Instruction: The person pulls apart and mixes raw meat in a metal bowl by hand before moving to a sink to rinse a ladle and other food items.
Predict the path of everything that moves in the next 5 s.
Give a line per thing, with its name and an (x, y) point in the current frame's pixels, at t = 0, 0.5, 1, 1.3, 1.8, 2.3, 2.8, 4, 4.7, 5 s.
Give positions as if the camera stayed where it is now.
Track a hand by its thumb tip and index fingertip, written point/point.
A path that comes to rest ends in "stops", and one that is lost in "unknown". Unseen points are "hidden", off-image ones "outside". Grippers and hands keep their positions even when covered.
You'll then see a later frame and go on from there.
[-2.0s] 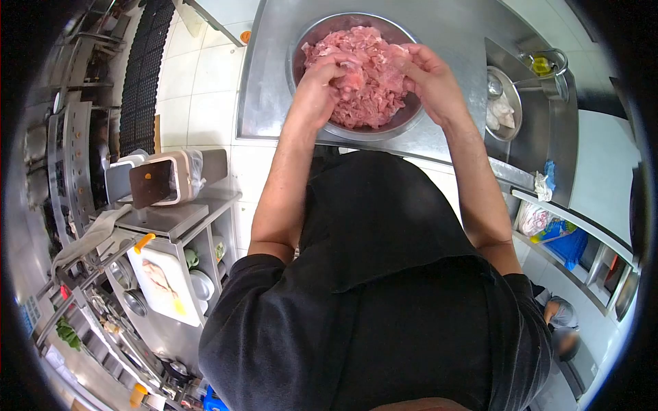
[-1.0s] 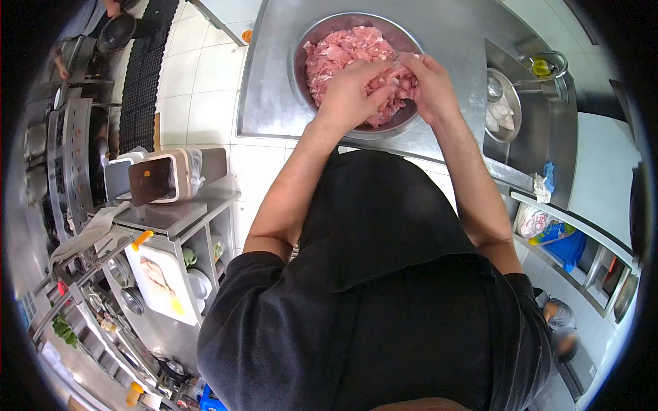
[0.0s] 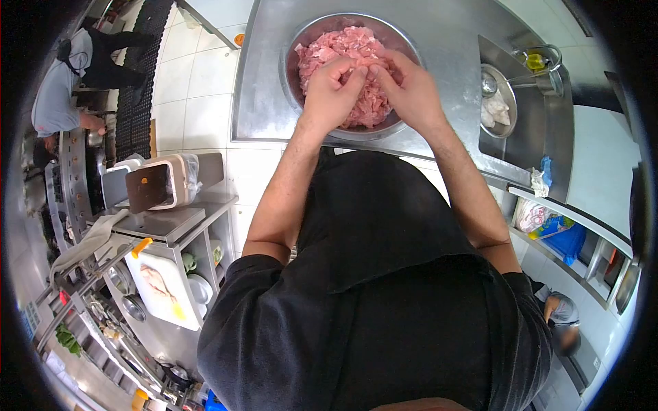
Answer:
right hand: (374, 70)/(378, 55) (369, 71)/(366, 57) (370, 76)/(371, 59) (374, 73)/(369, 64) (382, 75)/(373, 71) (378, 71)/(373, 59) (377, 70)/(384, 56) (378, 71)/(378, 55) (385, 67)/(377, 62) (387, 62)/(380, 55)

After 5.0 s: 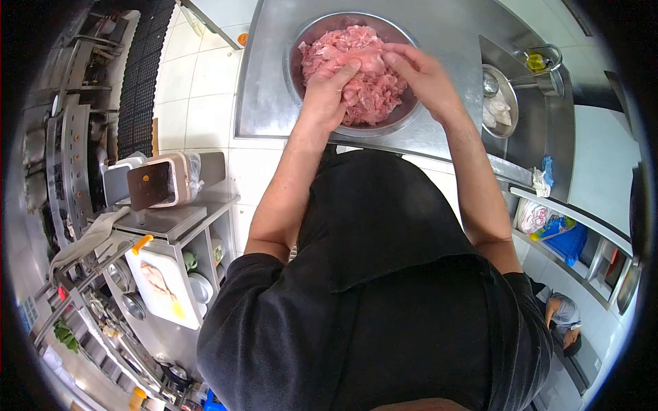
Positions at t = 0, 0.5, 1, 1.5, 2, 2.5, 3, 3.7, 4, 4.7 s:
left hand: (355, 64)/(365, 58) (332, 62)/(346, 55) (350, 70)/(351, 63) (353, 70)/(351, 53) (337, 67)/(346, 56) (346, 70)/(349, 52) (360, 73)/(356, 66) (354, 67)/(354, 59) (370, 69)/(351, 42) (363, 68)/(348, 39)
right hand: (391, 58)/(383, 51) (380, 72)/(377, 53) (370, 84)/(365, 77) (378, 78)/(375, 74) (396, 67)/(392, 65) (407, 58)/(403, 57) (374, 59)/(370, 53) (389, 49)/(377, 49) (402, 45)/(391, 44) (391, 54)/(387, 46)

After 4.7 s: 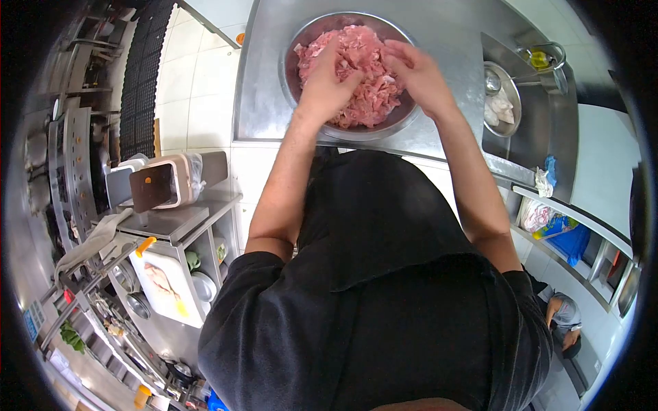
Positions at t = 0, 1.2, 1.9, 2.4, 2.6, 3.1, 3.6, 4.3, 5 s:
left hand: (357, 72)/(342, 42) (363, 88)/(344, 59) (368, 109)/(337, 66) (345, 76)/(337, 63) (341, 67)/(338, 64) (347, 100)/(308, 61) (365, 87)/(354, 79) (334, 66)/(328, 58) (349, 37)/(344, 39)
right hand: (386, 57)/(383, 48) (356, 68)/(352, 70) (359, 56)/(359, 27) (359, 58)/(354, 52) (372, 59)/(369, 53) (375, 66)/(367, 43) (355, 66)/(350, 72) (354, 42)/(357, 41) (355, 48)/(346, 55)

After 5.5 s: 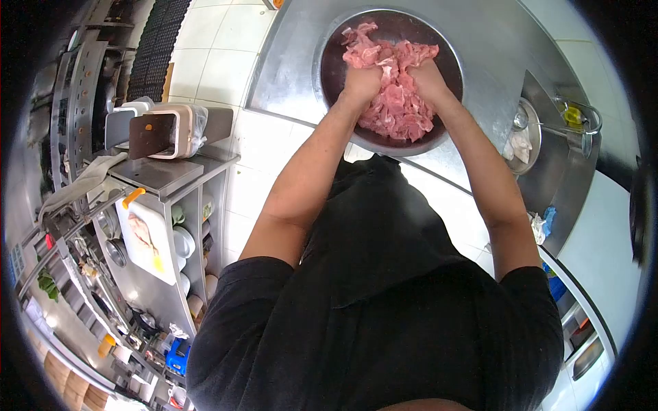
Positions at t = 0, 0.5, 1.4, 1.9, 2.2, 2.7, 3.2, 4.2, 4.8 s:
pile of raw pink meat slices: (393, 86) (395, 87) (395, 92) (393, 94) (393, 94) (393, 94) (386, 81) (390, 77) (383, 74)
left hand: (383, 64)/(386, 57) (390, 89)/(374, 60) (415, 93)/(424, 78) (401, 77)/(417, 62) (410, 85)/(420, 67) (405, 78)/(409, 71) (394, 90)/(355, 76) (388, 45)/(386, 52) (396, 80)/(391, 90)
right hand: (403, 67)/(399, 65) (417, 77)/(415, 58) (417, 73)/(425, 66) (426, 86)/(428, 71) (417, 89)/(417, 71) (427, 76)/(432, 58) (400, 87)/(401, 83) (410, 51)/(404, 44) (392, 91)/(388, 88)

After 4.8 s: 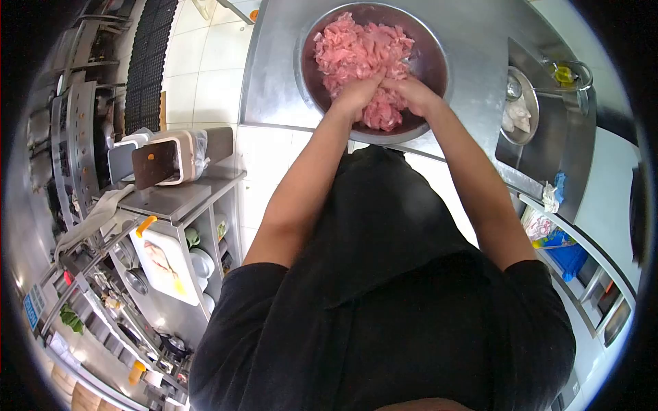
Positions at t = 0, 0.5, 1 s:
left hand: (380, 71)/(377, 81) (380, 41)/(381, 44) (415, 73)/(410, 73)
right hand: (378, 82)/(374, 80) (384, 50)/(377, 39) (409, 28)/(394, 33)

